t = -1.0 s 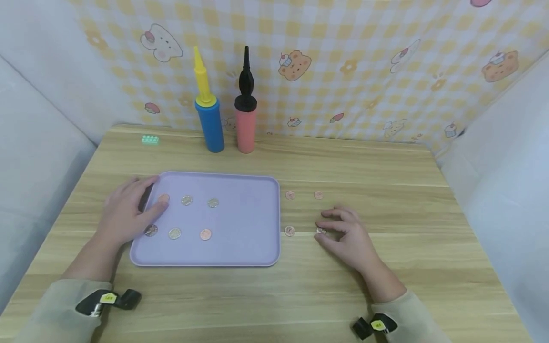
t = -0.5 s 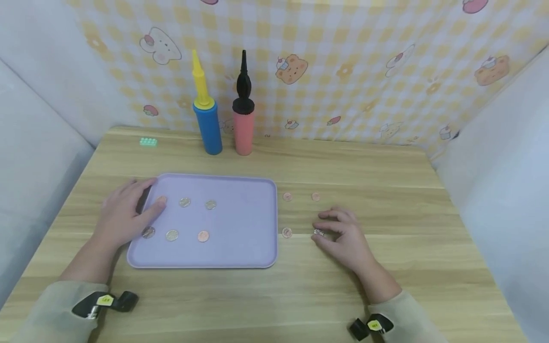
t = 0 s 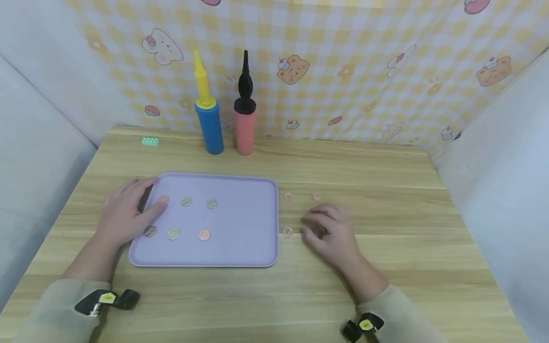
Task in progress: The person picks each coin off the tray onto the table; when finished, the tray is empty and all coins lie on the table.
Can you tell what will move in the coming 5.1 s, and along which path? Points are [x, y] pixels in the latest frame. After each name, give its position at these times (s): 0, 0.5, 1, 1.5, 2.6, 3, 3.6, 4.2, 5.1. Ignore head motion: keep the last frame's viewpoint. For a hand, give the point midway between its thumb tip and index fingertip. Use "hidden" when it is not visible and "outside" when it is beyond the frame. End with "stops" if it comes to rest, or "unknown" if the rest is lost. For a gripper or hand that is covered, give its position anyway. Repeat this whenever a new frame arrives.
copper coin: [204, 234] [204, 234] [204, 234] [204, 234] [206, 245] [208, 238] [209, 238] [209, 243] [259, 227]
right hand: [300, 226] [247, 236] [209, 238] [198, 238] [200, 247] [198, 243] [199, 243] [199, 250] [250, 229]

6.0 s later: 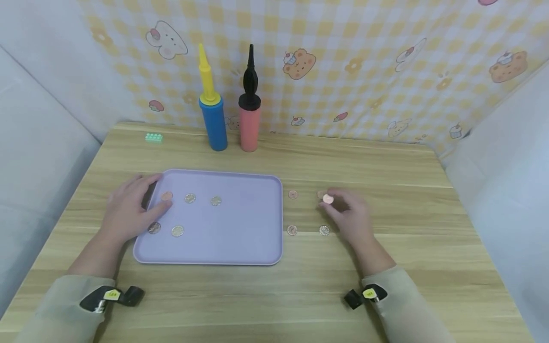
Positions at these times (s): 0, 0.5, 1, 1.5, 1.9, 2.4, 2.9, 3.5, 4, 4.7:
copper coin: [328, 199] [347, 194] [342, 195] [342, 194] [342, 194] hidden hidden [343, 195] stops
right hand: [321, 201] [342, 196] [338, 196] [339, 195] [339, 195] [338, 194] [321, 188] [269, 198] [239, 198] [209, 208]

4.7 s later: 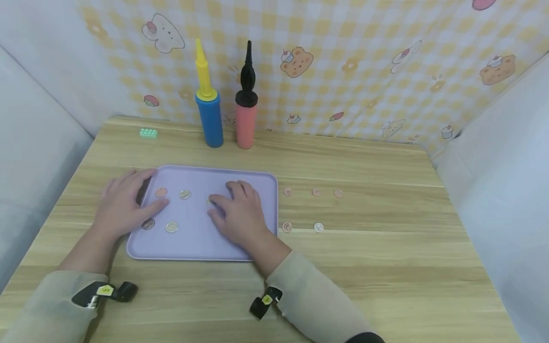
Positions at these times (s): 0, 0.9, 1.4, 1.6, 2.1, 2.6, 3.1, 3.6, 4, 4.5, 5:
silver coin: hidden [209, 214] [210, 213] [212, 212] [215, 205] [215, 203] [214, 205] [215, 202] [213, 215] [248, 220] [300, 219]
right hand: [205, 205] [206, 215] [200, 216] [203, 213] [206, 205] [207, 202] [205, 206] [207, 204] [204, 217] [240, 222] [292, 222]

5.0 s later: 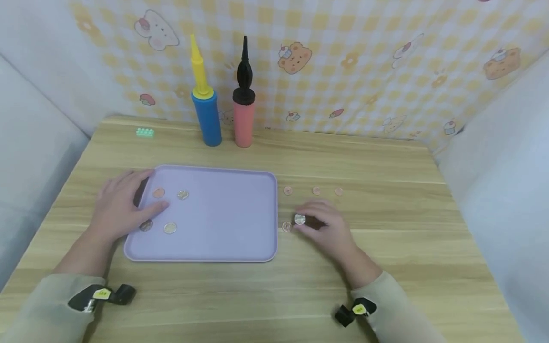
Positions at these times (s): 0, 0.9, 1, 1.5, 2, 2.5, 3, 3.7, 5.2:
silver coin: [299, 219] [348, 222] [345, 225] stops
right hand: [291, 222] [342, 227] [341, 228] [339, 228] [339, 227] [326, 217] [266, 222] [191, 232] [163, 238]

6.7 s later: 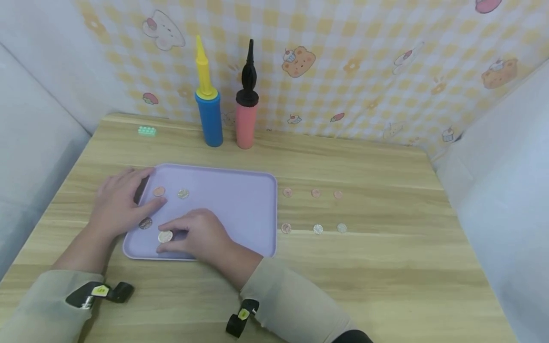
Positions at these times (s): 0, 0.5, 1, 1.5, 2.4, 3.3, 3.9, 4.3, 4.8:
silver coin: [165, 236] [185, 235] [214, 233] [256, 220] [351, 201] [364, 196] stops
right hand: [153, 242] [171, 241] [203, 237] [246, 225] [343, 201] [359, 196] [358, 195] [359, 194] [336, 188]

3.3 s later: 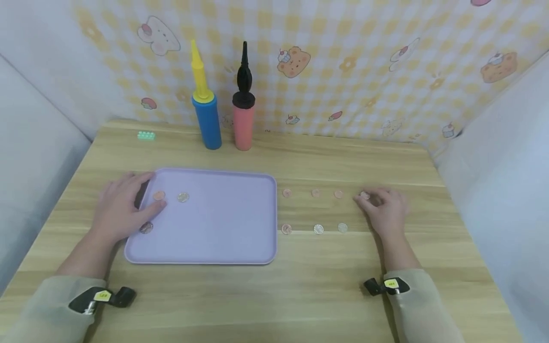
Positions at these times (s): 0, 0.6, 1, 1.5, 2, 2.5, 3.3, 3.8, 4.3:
silver coin: [183, 197] [183, 197] [183, 197] [183, 197] [183, 197] [183, 197] [183, 197] [179, 208] [179, 216]
right hand: [359, 195] [358, 194] [359, 193] [336, 187] [276, 193] [225, 199] [176, 205] [172, 214] [176, 217]

